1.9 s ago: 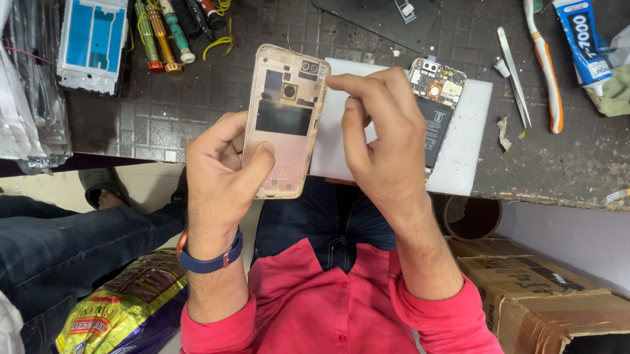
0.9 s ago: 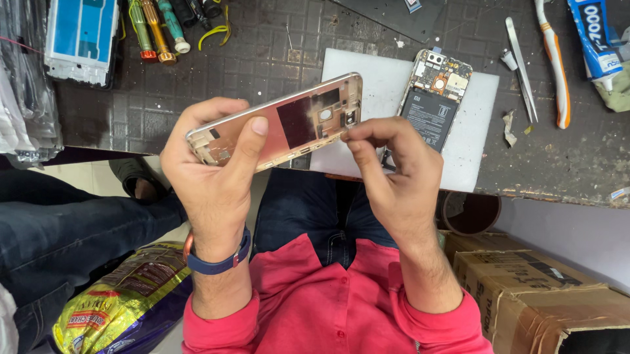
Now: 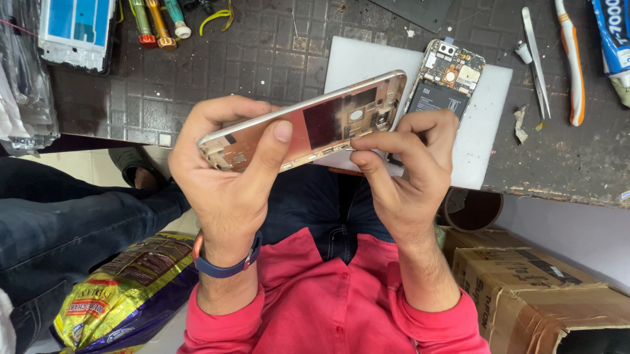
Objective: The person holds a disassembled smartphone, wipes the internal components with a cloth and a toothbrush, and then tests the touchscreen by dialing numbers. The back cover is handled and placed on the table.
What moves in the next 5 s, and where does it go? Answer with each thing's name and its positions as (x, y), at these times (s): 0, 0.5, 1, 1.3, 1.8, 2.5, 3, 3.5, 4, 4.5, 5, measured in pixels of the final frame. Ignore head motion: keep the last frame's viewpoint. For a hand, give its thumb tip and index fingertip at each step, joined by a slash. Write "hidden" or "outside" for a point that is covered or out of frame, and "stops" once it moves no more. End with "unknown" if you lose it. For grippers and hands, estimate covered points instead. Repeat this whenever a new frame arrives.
rose-gold phone back cover: (303, 124) (312, 133) (317, 131) (319, 129) (319, 127) (313, 121) (313, 116) (309, 117) (311, 117) (316, 116) (311, 114)
left hand: (283, 126)/(260, 119) (290, 136)/(268, 131) (293, 133)/(273, 129) (298, 131)/(276, 126) (299, 130)/(276, 125) (291, 124)/(267, 118) (291, 122)/(266, 114) (285, 121)/(255, 116) (289, 123)/(258, 117) (296, 123)/(267, 117) (291, 122)/(255, 115)
right hand: (344, 153)/(363, 138) (347, 154)/(364, 140) (342, 159)/(358, 144) (341, 157)/(354, 143) (342, 153)/(348, 143) (336, 149)/(344, 138) (339, 147)/(335, 145) (343, 149)/(342, 148) (342, 144)/(345, 149) (354, 145)/(341, 140) (349, 145)/(341, 144)

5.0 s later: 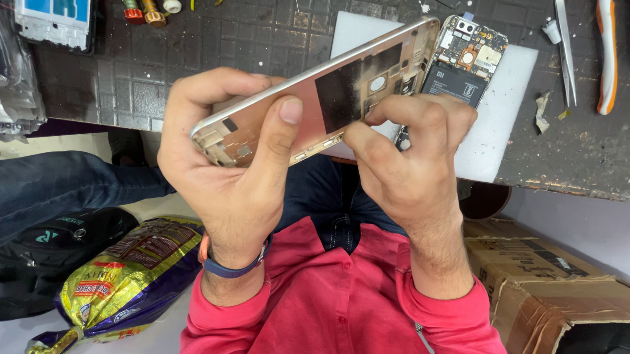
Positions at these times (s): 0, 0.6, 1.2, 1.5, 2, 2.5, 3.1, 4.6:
rose-gold phone back cover: (317, 96) (317, 96) (325, 94) (341, 82) (349, 76) (357, 74) (370, 87) (370, 84)
metal tweezers: (566, 46) (566, 46) (566, 46) (566, 46) (570, 27) (577, 87) (411, 130) (413, 127)
left hand: (294, 106)/(254, 97) (293, 101)/(253, 96) (303, 101)/(264, 93) (317, 86)/(285, 83) (328, 86)/(306, 81) (333, 85)/(314, 80) (341, 107)/(330, 91) (344, 103)/(330, 89)
right hand: (357, 131)/(349, 131) (356, 128)/(359, 126) (359, 129)/(349, 124) (404, 130)/(407, 126) (574, 94)/(589, 68) (598, 121)/(584, 118) (387, 128)/(404, 124) (392, 120)/(402, 115)

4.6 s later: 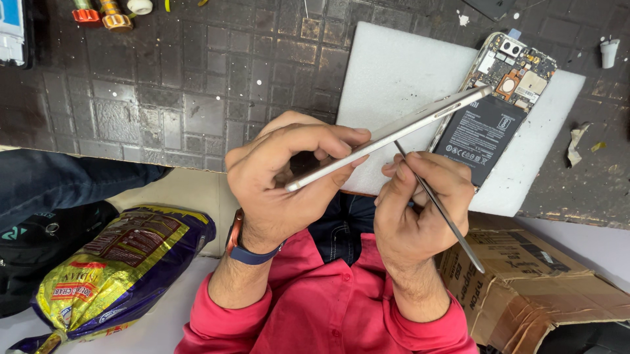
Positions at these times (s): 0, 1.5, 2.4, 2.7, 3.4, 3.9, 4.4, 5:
rose-gold phone back cover: (390, 136) (392, 136) (379, 134) (377, 135) (352, 112) (355, 113) (354, 115) (349, 110)
opened smartphone with exposed battery: (489, 116) (489, 116) (489, 116) (489, 116) (489, 116) (476, 129) (488, 135) (512, 136)
metal tweezers: (439, 206) (440, 205) (492, 259) (617, 172) (604, 144) stops
left hand: (356, 152)/(341, 140) (358, 153)/(344, 141) (354, 148)/(336, 144) (352, 147)/(334, 145) (330, 135)/(307, 131) (333, 139)/(311, 133) (331, 139)/(308, 136) (325, 135)/(301, 132)
right hand: (407, 163)/(420, 160) (404, 162)/(420, 159) (452, 224)/(466, 208) (574, 193)/(577, 179) (501, 168)/(560, 159) (425, 145)/(517, 152) (449, 158)/(554, 140) (504, 153)/(544, 132)

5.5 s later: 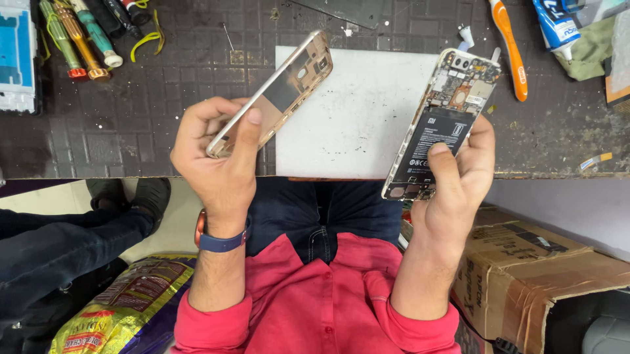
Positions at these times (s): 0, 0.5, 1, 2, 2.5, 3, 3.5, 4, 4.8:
rose-gold phone back cover: (272, 94) (310, 88) (309, 82) (308, 68) stops
opened smartphone with exposed battery: (442, 126) (437, 134) (434, 135) (430, 141) (414, 138) (398, 130) stops
green cleaning cloth: (589, 53) (589, 53) (589, 53) (589, 53) (589, 53) (589, 58) (382, 156) (403, 186) (385, 170)
left hand: (252, 111)/(235, 108) (293, 80)/(282, 72) (284, 74)/(265, 59) (393, 152)/(372, 81) (415, 142)/(444, 123) (359, 84)/(430, 95) (367, 89)/(433, 99) (365, 86)/(431, 96) (369, 88)/(432, 101)
right hand: (434, 141)/(458, 114) (430, 151)/(457, 121) (430, 154)/(454, 119) (428, 170)/(456, 124) (513, 144)/(513, 127) (611, 83)/(605, 81) (361, 219)/(370, 214) (376, 191)/(380, 201) (384, 176)/(392, 161)

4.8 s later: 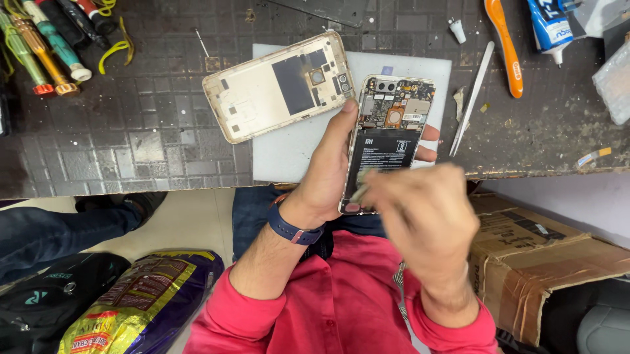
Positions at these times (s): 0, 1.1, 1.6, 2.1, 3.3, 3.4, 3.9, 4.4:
opened smartphone with exposed battery: (387, 144) (381, 154) (385, 155) (385, 157) (394, 147) (392, 147) (384, 144) (385, 145)
green cleaning cloth: (369, 185) (417, 111) (442, 133) (428, 141) (393, 137) (377, 166) (383, 212) (346, 255)
left hand: (348, 99)/(418, 110) (361, 114)/(406, 130) (362, 116)/(414, 128) (362, 117)/(402, 122) (357, 109)/(415, 124) (353, 110)/(421, 122) (336, 96)/(417, 111) (343, 97)/(420, 105)
right hand: (368, 191)/(374, 178) (399, 103)/(407, 97) (422, 117)/(454, 114) (399, 120)/(409, 113) (362, 161)/(365, 152) (348, 181)/(351, 166) (354, 233)/(340, 211) (356, 244)/(345, 225)

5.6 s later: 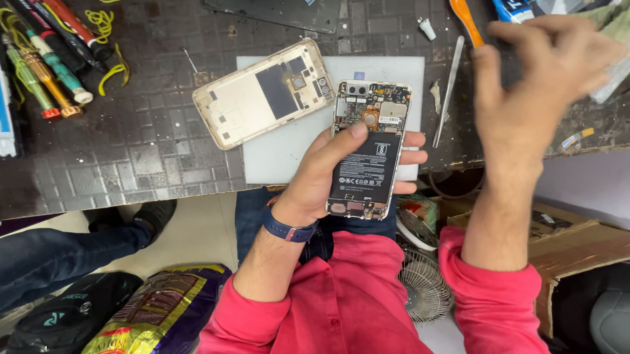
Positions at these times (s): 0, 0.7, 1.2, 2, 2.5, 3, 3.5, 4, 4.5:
opened smartphone with exposed battery: (369, 149) (369, 157) (374, 165) (367, 143) (363, 133) (360, 144) (357, 147) (352, 147) (359, 167)
orange and white toothbrush: (466, 20) (415, 227) (410, 240) (449, 226) (369, 262) (403, 252) (390, 250) (387, 255) (422, 176)
left hand: (357, 122)/(401, 112) (368, 136)/(390, 125) (380, 147)/(395, 137) (367, 129)/(392, 102) (364, 114)/(391, 95) (292, 118)/(380, 98) (306, 124)/(367, 96) (292, 123)/(364, 96) (295, 141)/(383, 111)
right hand: (489, 66)/(506, 42) (430, 211)/(423, 210) (421, 233)/(413, 229) (449, 229)/(464, 211) (385, 275)/(381, 247) (405, 266)/(410, 237) (405, 275)/(397, 240) (400, 279)/(391, 248) (426, 223)/(441, 175)

